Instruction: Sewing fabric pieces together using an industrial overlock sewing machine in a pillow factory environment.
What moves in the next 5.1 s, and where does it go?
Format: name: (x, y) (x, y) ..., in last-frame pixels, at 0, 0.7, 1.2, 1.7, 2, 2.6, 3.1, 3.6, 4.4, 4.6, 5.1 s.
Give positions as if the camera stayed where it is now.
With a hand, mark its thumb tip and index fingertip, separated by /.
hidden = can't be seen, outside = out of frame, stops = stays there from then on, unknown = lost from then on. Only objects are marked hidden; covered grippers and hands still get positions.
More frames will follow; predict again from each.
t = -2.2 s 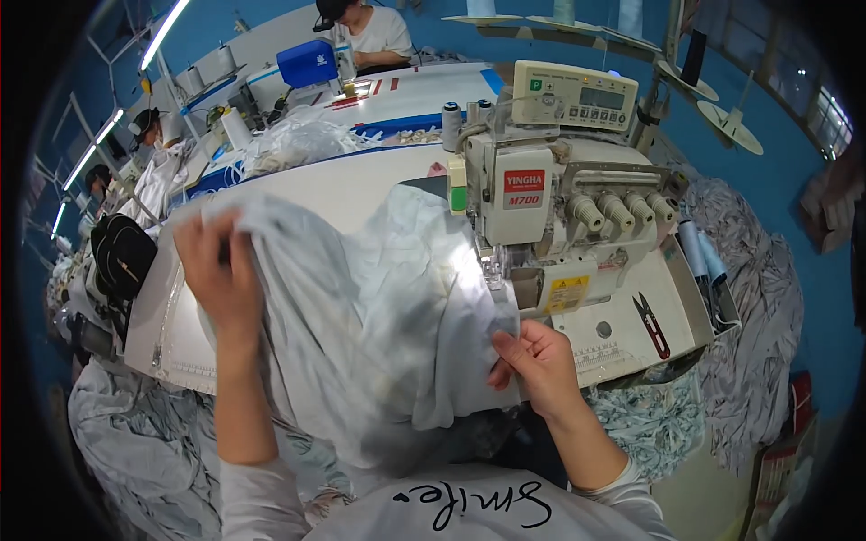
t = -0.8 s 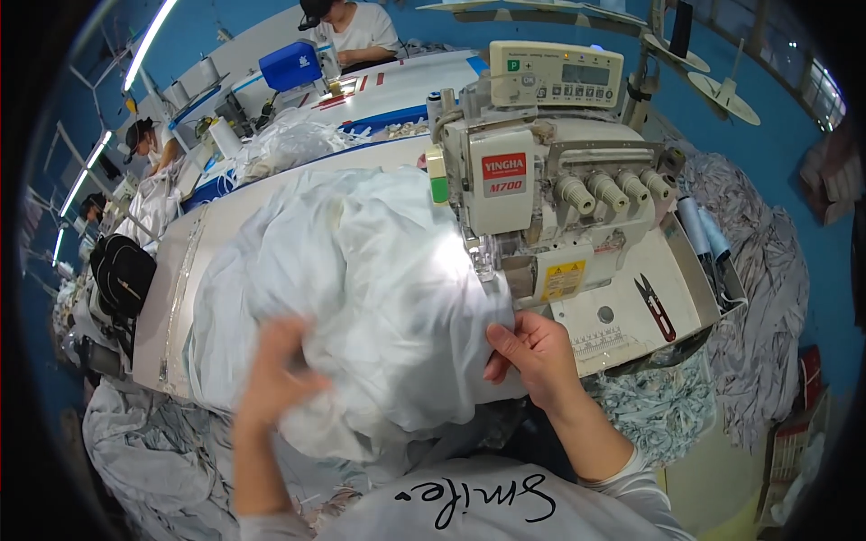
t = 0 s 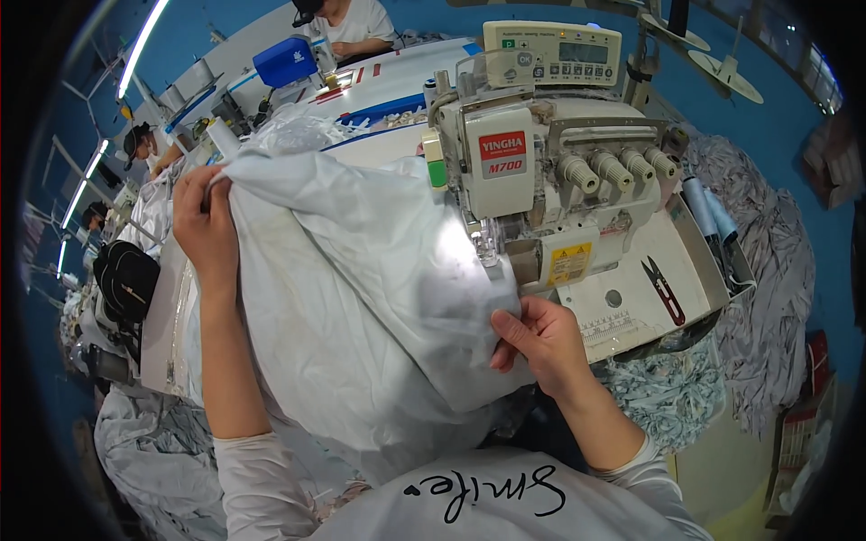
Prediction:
large pale blue-white fabric cover: (363, 298) (377, 277) (364, 300) (351, 279) (333, 257) (370, 274) (378, 307) (380, 301) (332, 256) (343, 274) (378, 273)
left hand: (221, 178)/(221, 170) (330, 329)/(323, 291) (215, 205)/(221, 209) (177, 138)/(179, 124) (162, 79)/(173, 69) (290, 257)/(280, 203) (273, 235)/(275, 228) (253, 155)/(250, 148) (173, 66)/(168, 67) (183, 140)/(179, 146) (338, 163)/(338, 128)
right hand: (497, 315)/(496, 326) (503, 314)/(502, 327) (498, 312)/(500, 336) (496, 316)/(497, 332) (494, 318)/(495, 328) (494, 321)/(499, 331) (495, 319)/(496, 325) (495, 324)/(499, 330) (496, 323)/(503, 331) (494, 320)/(499, 330) (536, 328)/(537, 313)

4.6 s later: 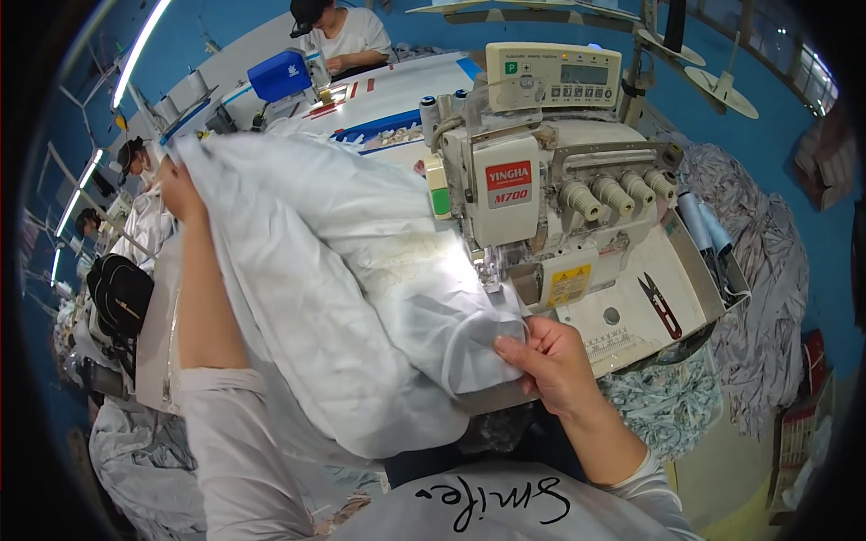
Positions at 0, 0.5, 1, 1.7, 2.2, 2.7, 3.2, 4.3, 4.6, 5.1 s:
large pale blue-white fabric cover: (352, 291) (389, 292) (358, 279) (358, 287) (343, 288) (367, 239) hidden (333, 331) (340, 324) (344, 330)
left hand: (190, 149)/(186, 154) (351, 182)/(352, 148) (479, 336)/(498, 321) (461, 361)/(491, 325) (440, 328)/(476, 291) (376, 272)/(389, 255) unknown
right hand: (502, 340)/(507, 349) (543, 347)/(545, 333) (546, 317)/(532, 330) (508, 343)/(503, 355) (498, 335)/(504, 311) (435, 406)/(434, 391) (446, 418)/(456, 405) (489, 397)/(489, 404) (512, 372)/(506, 371) (516, 367)/(510, 363)

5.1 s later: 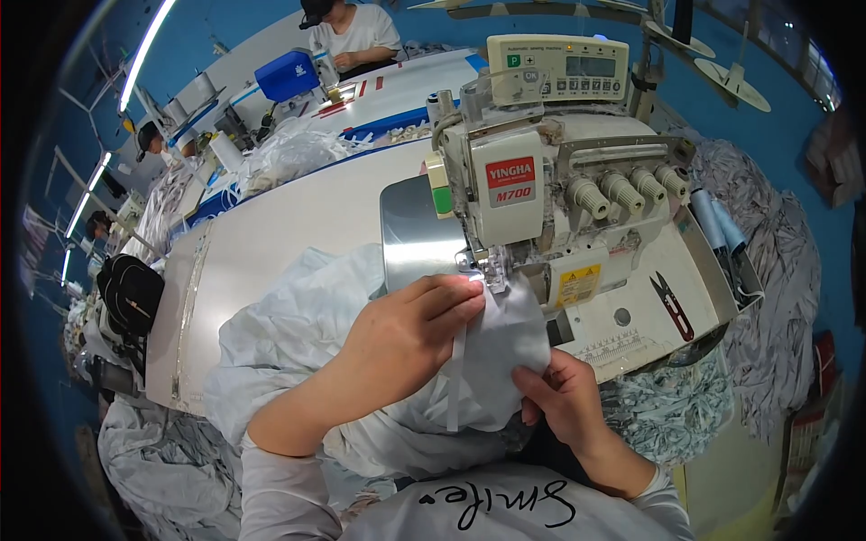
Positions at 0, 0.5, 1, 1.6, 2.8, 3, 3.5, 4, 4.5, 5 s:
large pale blue-white fabric cover: (338, 338) (390, 357) (417, 352) (372, 398) (269, 422) (251, 443) (253, 432) (380, 532) (458, 354) (395, 381)
left hand: (439, 326)/(482, 299) (416, 229)/(432, 212) (296, 243)/(288, 215) (370, 507)/(348, 509) unknown
right hand: (517, 373)/(511, 368) (503, 349)/(507, 352) (502, 455)/(503, 420) (278, 473)/(262, 489) (364, 439)/(358, 426) (335, 453)/(325, 441) (373, 467)/(372, 458) unknown

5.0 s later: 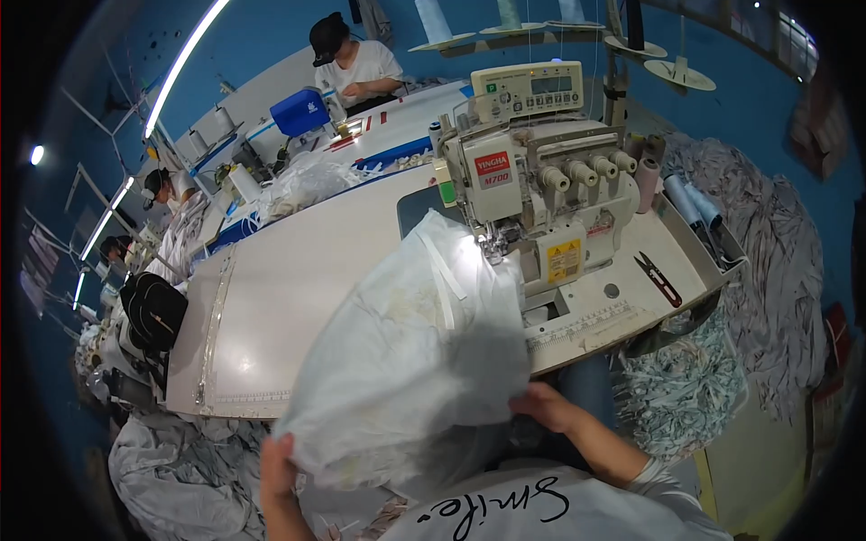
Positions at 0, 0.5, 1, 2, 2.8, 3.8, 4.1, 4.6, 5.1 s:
large pale blue-white fabric cover: (413, 365) (401, 345) (408, 344) (405, 321) (388, 284) (412, 276) (397, 321) (399, 302) (383, 291)
left hand: (285, 432)/(304, 424) (258, 301)/(259, 320) (453, 324)/(452, 270) (265, 312)/(257, 307) (234, 165)/(234, 170) (357, 331)/(352, 294) (279, 344)/(278, 338) (339, 349)/(321, 319) (213, 201)/(210, 199)
right hand: (511, 407)/(500, 396) (538, 417)/(544, 405) (513, 308)/(509, 315) (502, 305)/(510, 323) (502, 305)/(512, 323) (502, 310)/(509, 318) (501, 308)/(504, 318) (505, 304)/(515, 318) (505, 307)/(506, 314)

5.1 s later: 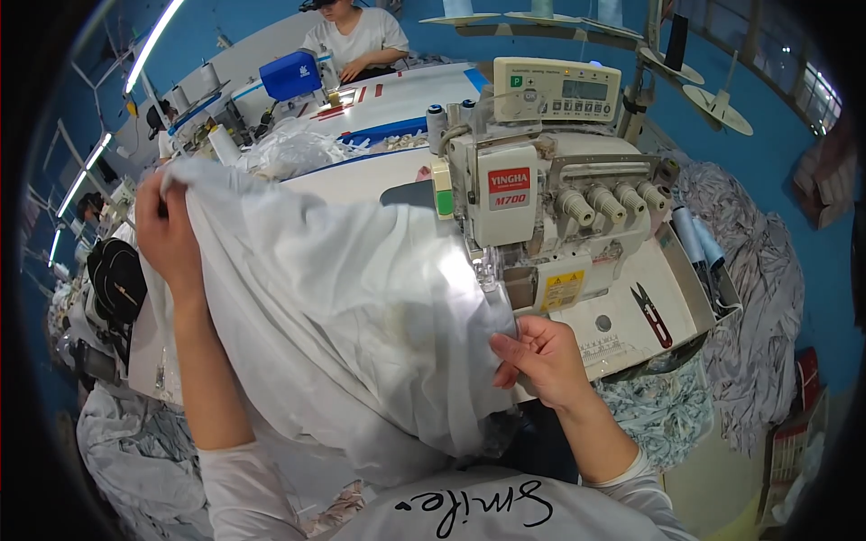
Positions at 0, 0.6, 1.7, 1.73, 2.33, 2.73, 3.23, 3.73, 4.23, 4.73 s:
large pale blue-white fabric cover: (359, 311) (372, 327) (352, 301) (350, 300) (347, 251) (377, 279) (366, 326) (372, 307) (362, 270) (325, 230)
left hand: (172, 178)/(169, 174) (253, 336)/(254, 323) (227, 137)/(222, 134) (227, 126)/(223, 124) (217, 14)/(203, 12) (310, 222)/(299, 198) (284, 257)/(280, 250) (262, 163)/(253, 165) (233, 78)/(226, 76) (205, 29)/(202, 26)

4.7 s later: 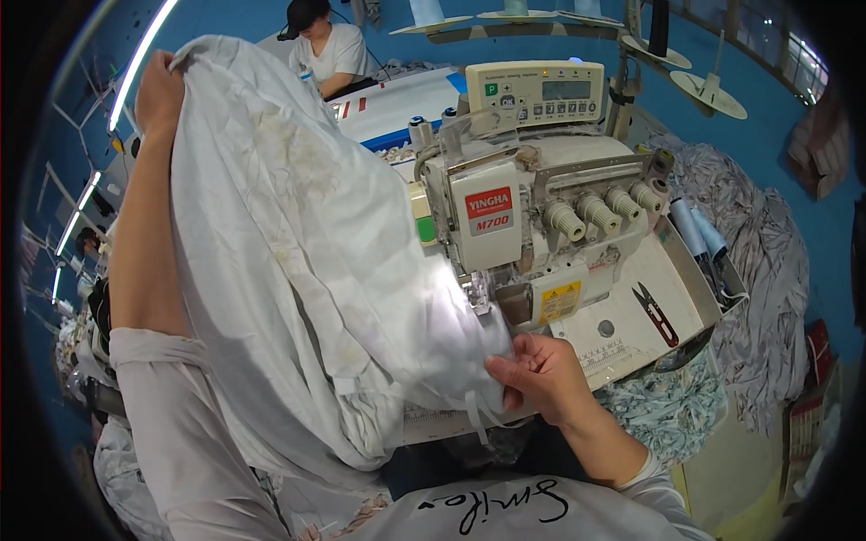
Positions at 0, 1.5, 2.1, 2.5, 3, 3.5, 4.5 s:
large pale blue-white fabric cover: (311, 264) (328, 321) (307, 353) (340, 388) (335, 385) (351, 383) (372, 398)
left hand: (177, 64)/(174, 61) (449, 373)/(461, 356) (414, 281)/(422, 280) (386, 313)/(416, 299) (412, 381)/(450, 358) (438, 371)/(485, 338) (409, 334)/(460, 311)
right hand: (490, 363)/(505, 373) (492, 376)/(490, 335) (407, 432)/(427, 419) (513, 448)/(520, 427) (482, 466)/(490, 465) (499, 395)/(495, 397) (498, 387)/(494, 386)

